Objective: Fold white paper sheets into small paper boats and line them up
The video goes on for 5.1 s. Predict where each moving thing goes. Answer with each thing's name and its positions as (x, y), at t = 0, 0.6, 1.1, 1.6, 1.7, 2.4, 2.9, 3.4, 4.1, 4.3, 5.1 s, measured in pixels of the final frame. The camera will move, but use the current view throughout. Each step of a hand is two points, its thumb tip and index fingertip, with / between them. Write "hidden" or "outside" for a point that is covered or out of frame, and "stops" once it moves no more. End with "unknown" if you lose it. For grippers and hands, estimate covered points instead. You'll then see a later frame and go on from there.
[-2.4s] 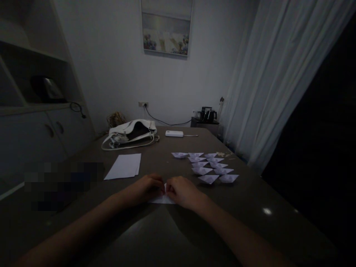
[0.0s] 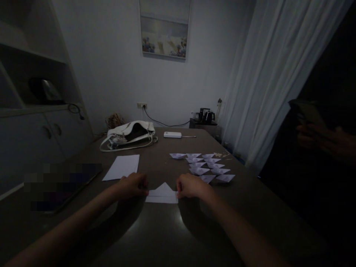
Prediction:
folded white paper: (164, 194) (165, 193) (164, 179) (163, 185) (163, 191) (164, 183) stops
left hand: (147, 192)/(145, 186) (161, 191)/(158, 191) (160, 177)/(159, 173) (156, 187)/(159, 186) (154, 192)/(158, 192) (158, 185)/(159, 186) (158, 185)/(159, 186) (158, 185)/(159, 188) (158, 191)/(160, 198) (155, 191)/(154, 201) (148, 190)/(146, 197)
right hand: (179, 198)/(179, 194) (173, 196)/(172, 184) (168, 178)/(168, 178) (173, 185)/(168, 185) (174, 189)/(168, 190) (169, 188)/(168, 180) (169, 189)/(169, 183) (169, 189)/(167, 181) (173, 188)/(164, 191) (175, 189)/(166, 192) (180, 188)/(174, 191)

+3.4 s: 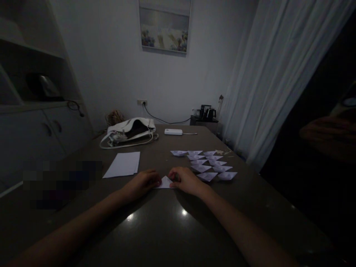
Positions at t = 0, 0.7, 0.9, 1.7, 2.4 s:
left hand: (160, 183)/(160, 186) (159, 189)/(161, 196) (157, 189)/(156, 199) (149, 188)/(147, 195) (147, 187)/(147, 193)
right hand: (171, 187)/(169, 179) (174, 186)/(166, 189) (177, 187)/(168, 190) (182, 185)/(176, 189) (174, 187)/(165, 191)

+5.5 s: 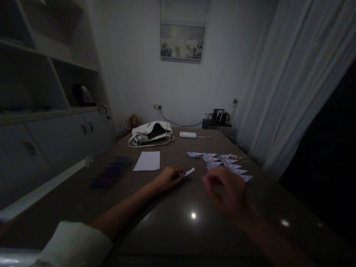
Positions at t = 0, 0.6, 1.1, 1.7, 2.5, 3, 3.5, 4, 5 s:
left hand: (184, 177)/(187, 175) (187, 173)/(189, 173) (189, 172)/(189, 171) (189, 171)/(191, 167) (189, 178)/(192, 169) (188, 174)/(189, 173) (187, 168)/(185, 171) (187, 168)/(188, 168) (187, 170)/(186, 171)

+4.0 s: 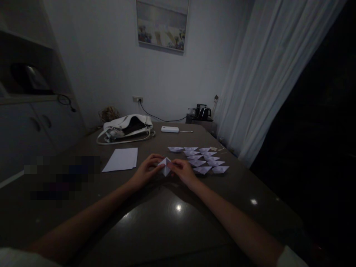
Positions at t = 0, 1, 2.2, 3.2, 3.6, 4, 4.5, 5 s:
folded white paper: (166, 166) (164, 171) (167, 166) (163, 166) (162, 162) (168, 168) (166, 176) (164, 174)
left hand: (164, 165)/(166, 165) (165, 167)/(164, 168) (163, 167)/(167, 164) (166, 167)/(167, 161) (164, 166)/(163, 162) (166, 176)/(169, 166) (167, 168)/(166, 167) (167, 168)/(166, 168)
right hand: (167, 164)/(167, 166) (167, 168)/(166, 167) (167, 168)/(168, 166) (168, 167)/(170, 166) (169, 162)/(172, 165) (169, 163)/(171, 165) (166, 166)/(166, 168) (165, 171)/(167, 167)

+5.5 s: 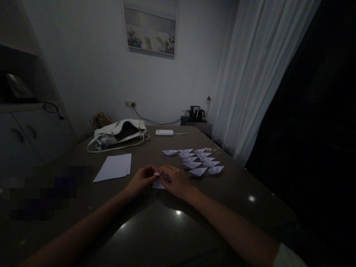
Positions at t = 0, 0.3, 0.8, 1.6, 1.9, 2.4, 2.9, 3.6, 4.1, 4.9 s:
folded white paper: (159, 180) (161, 176) (162, 176) (159, 177) (161, 178) (164, 177) (162, 170) (159, 175) (158, 181) (158, 174)
left hand: (161, 175)/(158, 174) (160, 173)/(157, 172) (160, 169)/(161, 171) (160, 170)/(158, 173) (161, 172)/(159, 176) (163, 173)/(160, 177) (161, 170)/(158, 172) (163, 174)/(161, 179) (164, 178)/(161, 181) (161, 172)/(157, 174)
right hand: (160, 178)/(157, 176) (160, 173)/(161, 169) (161, 172)/(163, 174) (162, 171)/(164, 176) (163, 170)/(164, 175) (162, 169)/(165, 176) (164, 166)/(167, 174) (166, 164)/(167, 176) (160, 171)/(164, 182) (159, 173)/(159, 181)

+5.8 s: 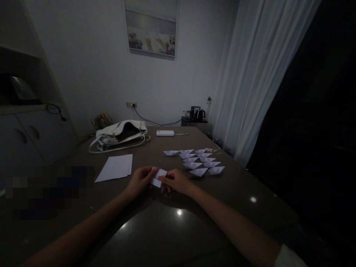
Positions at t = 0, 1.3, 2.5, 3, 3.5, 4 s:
right hand: (159, 176)/(161, 187) (158, 179)/(162, 185) (157, 184)/(161, 193) (156, 188)/(161, 197) (156, 189)/(160, 196) (157, 185)/(160, 194)

